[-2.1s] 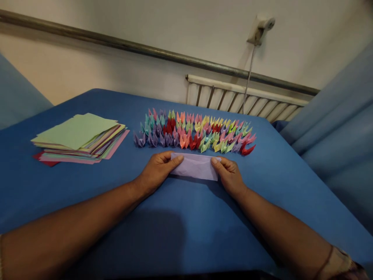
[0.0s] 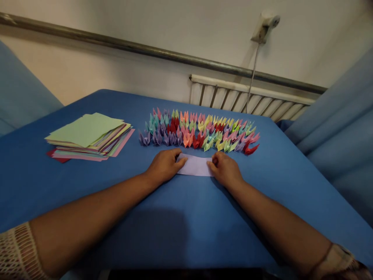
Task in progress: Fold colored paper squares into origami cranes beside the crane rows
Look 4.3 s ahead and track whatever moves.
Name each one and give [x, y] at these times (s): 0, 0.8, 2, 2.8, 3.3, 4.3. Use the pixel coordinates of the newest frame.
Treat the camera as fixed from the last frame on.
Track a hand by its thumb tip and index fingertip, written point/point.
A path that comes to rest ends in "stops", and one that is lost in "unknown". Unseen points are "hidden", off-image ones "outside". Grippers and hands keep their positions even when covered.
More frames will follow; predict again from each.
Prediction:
left hand: [188, 159]/[182, 164] [194, 197]/[195, 170] [199, 193]/[192, 162] [193, 175]/[193, 172] [193, 171]/[198, 166] [181, 177]/[190, 177]
right hand: [209, 161]/[211, 160] [189, 190]/[185, 171] [200, 184]/[204, 161] [202, 169]/[206, 162] [202, 180]/[196, 170] [210, 171]/[204, 168]

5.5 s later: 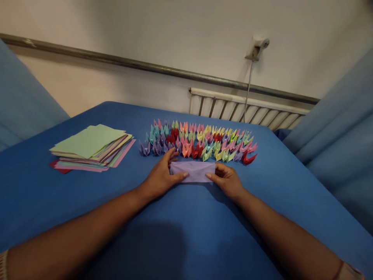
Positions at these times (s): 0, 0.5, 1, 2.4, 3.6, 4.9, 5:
left hand: [186, 173]/[178, 150] [189, 170]/[190, 170] [185, 165]/[186, 172] [184, 162]/[183, 170] [205, 207]/[198, 174] [196, 215]/[201, 182] [194, 216]/[199, 181]
right hand: [205, 175]/[206, 173] [209, 173]/[205, 173] [210, 171]/[208, 177] [211, 168]/[211, 174] [192, 204]/[190, 176] [205, 173]/[212, 159] [203, 173]/[211, 158]

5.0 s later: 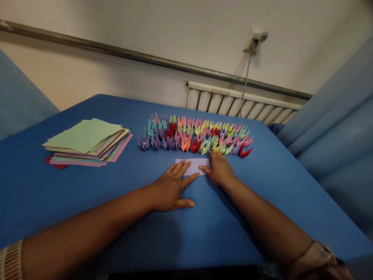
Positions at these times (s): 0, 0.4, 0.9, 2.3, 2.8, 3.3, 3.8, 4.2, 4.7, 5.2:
lavender origami paper: [193, 166] [192, 167] [193, 166] [192, 157] [192, 159] [194, 165] [194, 166] [193, 164] [193, 167] [190, 167]
left hand: [194, 206]/[197, 174] [182, 181]/[179, 171] [185, 174]/[183, 154] [182, 161]/[175, 140] [185, 164]/[182, 162] [192, 168]/[191, 161] [192, 169]/[188, 165] [188, 167]/[184, 166] [188, 163]/[184, 157] [184, 161]/[184, 156]
right hand: [201, 166]/[209, 152] [201, 169]/[208, 155] [201, 169]/[205, 153] [203, 165]/[202, 165] [200, 167]/[198, 165] [192, 169]/[191, 166] [191, 171]/[190, 172] [200, 172]/[193, 164] [196, 164]/[199, 169] [195, 168]/[197, 164]

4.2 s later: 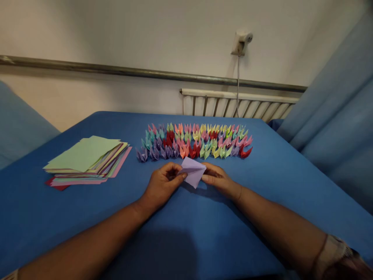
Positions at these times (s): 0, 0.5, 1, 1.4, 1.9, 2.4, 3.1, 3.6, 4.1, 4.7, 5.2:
lavender origami paper: [193, 172] [194, 174] [191, 174] [193, 171] [195, 179] [194, 179] [197, 178] [197, 177] [195, 181] stops
left hand: [188, 176]/[184, 175] [188, 170]/[184, 165] [184, 169]/[184, 164] [184, 180]/[191, 170] [187, 187]/[193, 184] [190, 182]/[187, 184] [194, 193]/[200, 186] [190, 185]/[196, 186] [195, 194]/[195, 187] [189, 187]/[191, 183] [187, 184]/[189, 182]
right hand: [200, 180]/[193, 172] [196, 171]/[201, 175] [197, 175]/[199, 171] [197, 172]/[201, 168] [204, 187]/[200, 182] [203, 181]/[205, 184] [209, 181]/[208, 180] [204, 175]/[198, 171] [204, 187]/[198, 182] [197, 181]/[196, 184] [195, 179]/[196, 179]

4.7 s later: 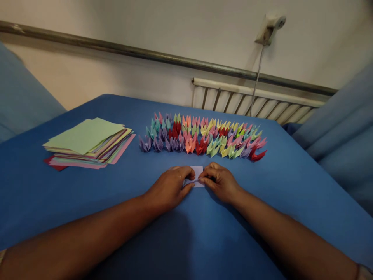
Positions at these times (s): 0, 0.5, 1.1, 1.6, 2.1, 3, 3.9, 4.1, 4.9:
lavender origami paper: [196, 177] [196, 177] [196, 177] [194, 185] [195, 184] [193, 177] [193, 174] stops
left hand: [192, 185]/[194, 181] [190, 182]/[193, 179] [192, 184]/[194, 182] [191, 184]/[194, 185] [192, 193]/[194, 192] unknown
right hand: [201, 180]/[199, 182] [199, 177]/[200, 176] [200, 176]/[195, 168] [205, 184]/[203, 186] [205, 196]/[196, 183] [196, 188]/[196, 183] [202, 185]/[193, 181] [203, 187]/[194, 181] [198, 181]/[198, 176]

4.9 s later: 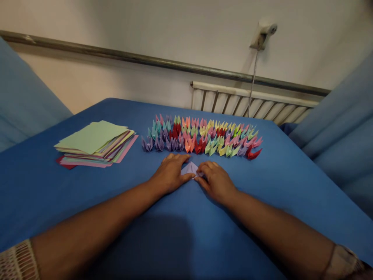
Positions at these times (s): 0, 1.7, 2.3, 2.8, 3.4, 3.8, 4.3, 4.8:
lavender origami paper: [191, 170] [189, 167] [192, 171] [196, 169] [191, 178] [195, 178] [193, 169] [193, 169]
left hand: [193, 175]/[192, 158] [195, 171]/[188, 167] [196, 170]/[193, 172] [195, 173]/[195, 172] [196, 176]/[192, 172] [195, 177]/[189, 173] [197, 175]/[193, 168] [192, 165]/[195, 173]
right hand: [196, 178]/[197, 173] [192, 171]/[197, 173] [194, 170]/[198, 172] [199, 165]/[202, 168] [193, 173]/[197, 175] [198, 165]/[202, 173] [195, 170]/[197, 171] [197, 168]/[200, 172]

